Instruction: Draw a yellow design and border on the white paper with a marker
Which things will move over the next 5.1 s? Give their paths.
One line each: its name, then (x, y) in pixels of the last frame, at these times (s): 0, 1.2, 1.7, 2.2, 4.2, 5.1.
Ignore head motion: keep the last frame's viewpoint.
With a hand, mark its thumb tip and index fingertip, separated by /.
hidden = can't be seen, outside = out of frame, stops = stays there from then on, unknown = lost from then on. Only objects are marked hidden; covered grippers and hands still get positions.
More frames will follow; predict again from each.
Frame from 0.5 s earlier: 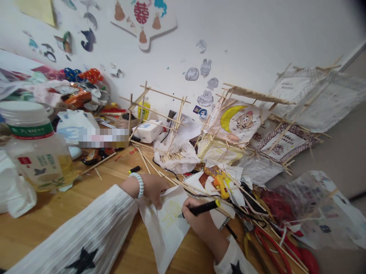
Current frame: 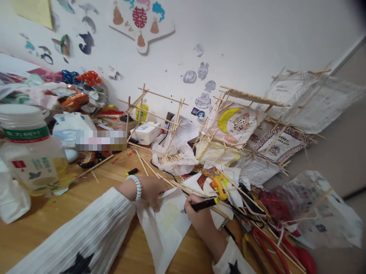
white paper with yellow drawing: (166, 223) (165, 219) (184, 186) (173, 189) (168, 192) (167, 188)
black marker with yellow end: (201, 205) (195, 212) (217, 198) (197, 199) (213, 225) (168, 195)
left hand: (155, 211)/(167, 205) (170, 199)/(170, 200) (167, 174)/(159, 181) (153, 150)/(149, 161) (159, 161)/(154, 169) (163, 167)/(159, 173)
right hand: (188, 203)/(187, 209) (188, 194)/(182, 192) (207, 182)/(202, 184) (205, 189)/(201, 174) (247, 268)/outside (172, 197)/(167, 196)

